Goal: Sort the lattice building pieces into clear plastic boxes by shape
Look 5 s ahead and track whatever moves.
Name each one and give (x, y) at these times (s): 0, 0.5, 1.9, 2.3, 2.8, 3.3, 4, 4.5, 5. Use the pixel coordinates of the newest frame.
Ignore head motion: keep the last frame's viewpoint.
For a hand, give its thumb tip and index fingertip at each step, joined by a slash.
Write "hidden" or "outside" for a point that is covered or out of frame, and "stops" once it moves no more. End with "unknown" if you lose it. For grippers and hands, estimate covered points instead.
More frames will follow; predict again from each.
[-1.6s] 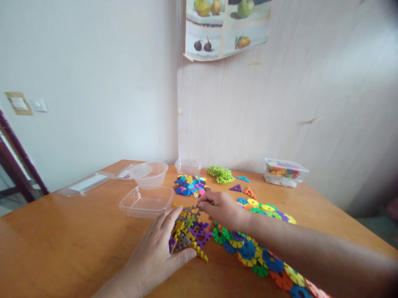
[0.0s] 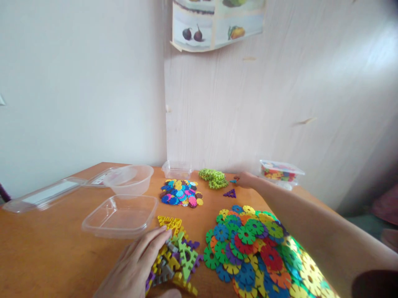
blue lattice triangle: (234, 181) (232, 185) (188, 247) (178, 265) (156, 296) outside stops
orange lattice triangle: (237, 178) (238, 182) (201, 236) (193, 263) (175, 295) outside (180, 279) stops
clear rectangular plastic box: (121, 216) (121, 216) (126, 221) (119, 219) (109, 219) (110, 220) (114, 222) (106, 231) (106, 231)
left hand: (171, 288)/(169, 235) (171, 286)/(171, 235) (108, 235)/(113, 216) (104, 240)/(110, 231) (115, 237)/(115, 222) (108, 237)/(114, 224) (99, 233)/(106, 220) (111, 264)/(128, 250) (98, 286)/(109, 268)
right hand: (233, 185)/(236, 186) (237, 192)/(234, 189) (198, 259)/(191, 245) (182, 279)/(185, 270) outside/(156, 282) outside outside outside outside

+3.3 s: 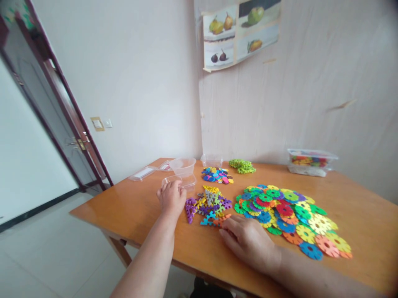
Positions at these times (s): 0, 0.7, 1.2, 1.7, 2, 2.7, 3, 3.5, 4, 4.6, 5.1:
purple lattice triangle: (190, 210) (190, 210) (190, 210) (195, 210) (201, 209) (190, 202) (190, 203) (191, 202) (190, 203) (196, 202) (203, 202)
yellow lattice triangle: (201, 203) (201, 203) (201, 203) (201, 203) (201, 203) (201, 203) (201, 203) (201, 203) (201, 203) (201, 204) (185, 196)
clear rectangular plastic box: (180, 182) (186, 182) (190, 184) stops
left hand: (182, 189)/(182, 184) (178, 186)/(180, 181) (186, 199)/(192, 196) (182, 208)/(184, 203) (194, 214)/(194, 206) (175, 206)/(175, 198) (177, 205)/(176, 198) (179, 206)/(177, 199) (179, 209)/(182, 202) (193, 214)/(202, 202) (180, 205)/(184, 195)
right hand: (225, 231)/(227, 238) (223, 231)/(221, 233) (222, 234)/(220, 240) (222, 233)/(223, 241) (222, 234)/(220, 240) stops

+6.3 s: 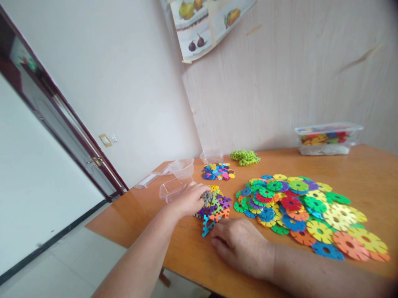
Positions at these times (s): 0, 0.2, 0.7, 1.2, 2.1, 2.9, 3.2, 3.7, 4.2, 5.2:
blue lattice triangle: (207, 226) (207, 226) (207, 226) (207, 226) (207, 226) (207, 226) (207, 226) (207, 226) (207, 226) (190, 215)
grey lattice triangle: (208, 198) (207, 199) (208, 198) (210, 199) (203, 198) (178, 204) stops
left hand: (200, 200)/(212, 192) (200, 201)/(210, 193) (200, 200)/(212, 192) (207, 197)/(210, 196) (197, 198)/(199, 195) (176, 211)/(172, 213) (178, 212)/(173, 213) (178, 215)/(174, 213) (189, 215)/(191, 211) (189, 215)/(186, 218)
right hand: (217, 239)/(217, 245) (217, 240)/(217, 245) (217, 241)/(216, 245) (217, 240)/(217, 244) (217, 240)/(217, 244) (217, 240)/(218, 246) (217, 241)/(217, 246) (217, 241)/(216, 245) (217, 240)/(217, 244) (222, 233)/(219, 233)

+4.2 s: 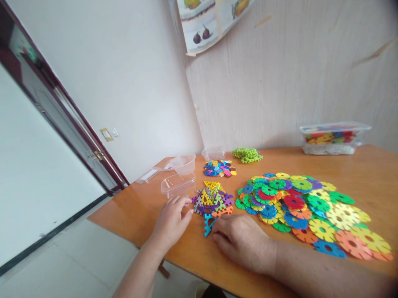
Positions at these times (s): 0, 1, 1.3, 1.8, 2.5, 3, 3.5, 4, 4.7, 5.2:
blue lattice triangle: (208, 224) (192, 209) (176, 198) (179, 199) (181, 198) (180, 200) stops
dark purple lattice triangle: (206, 209) (206, 209) (206, 209) (206, 209) (206, 209) (206, 209) (204, 211) (208, 217) (197, 203) (176, 199)
left hand: (190, 211)/(192, 206) (191, 211)/(187, 213) (175, 197)/(172, 198) (177, 196)/(176, 198) (182, 204)/(181, 195) (181, 204)/(183, 194) (205, 220)/(206, 209) (209, 226)/(215, 212) (192, 203)/(192, 202) (172, 194)/(172, 193)
right hand: (218, 235)/(218, 240) (223, 228)/(220, 229) (221, 229)/(220, 233) (222, 230)/(220, 235) (220, 230)/(220, 234) (220, 230)/(220, 235) (220, 230)/(220, 234) (218, 220)/(221, 223) (217, 220)/(217, 219) (220, 223)/(217, 223)

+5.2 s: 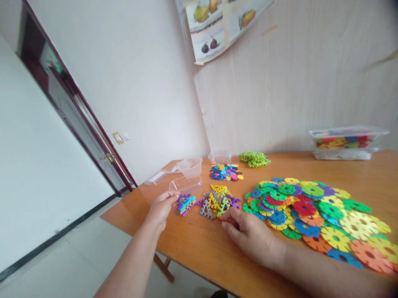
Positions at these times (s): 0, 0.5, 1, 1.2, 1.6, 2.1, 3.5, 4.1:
orange lattice triangle: (225, 219) (225, 218) (226, 218) (225, 218) (226, 223) (220, 228) (212, 237) (212, 237)
light green lattice triangle: (224, 206) (224, 206) (224, 206) (224, 206) (224, 206) (224, 206) (231, 214) (221, 233)
left hand: (180, 196)/(180, 195) (183, 197)/(183, 196) (171, 197)/(172, 199) (167, 199)/(168, 203) (168, 198)/(168, 204) (169, 198)/(170, 203) stops
right hand: (227, 226)/(225, 226) (227, 225)/(226, 229) (232, 218)/(229, 218) (236, 218)/(231, 216) (235, 228)/(238, 230) (234, 235)/(229, 234) (231, 224)/(225, 213) (229, 247)/(220, 231)

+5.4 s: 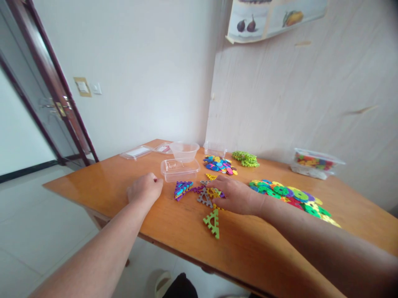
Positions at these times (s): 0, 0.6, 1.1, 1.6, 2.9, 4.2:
grey lattice triangle: (205, 198) (205, 195) (212, 219) (216, 219) stops
yellow lattice triangle: hidden hidden hidden (218, 204) (218, 204) (237, 210)
right hand: (216, 199)/(206, 188) (206, 206)/(199, 189) (209, 232)/(210, 208) (220, 200)/(204, 184) (227, 203)/(219, 195) (245, 208)/(240, 208)

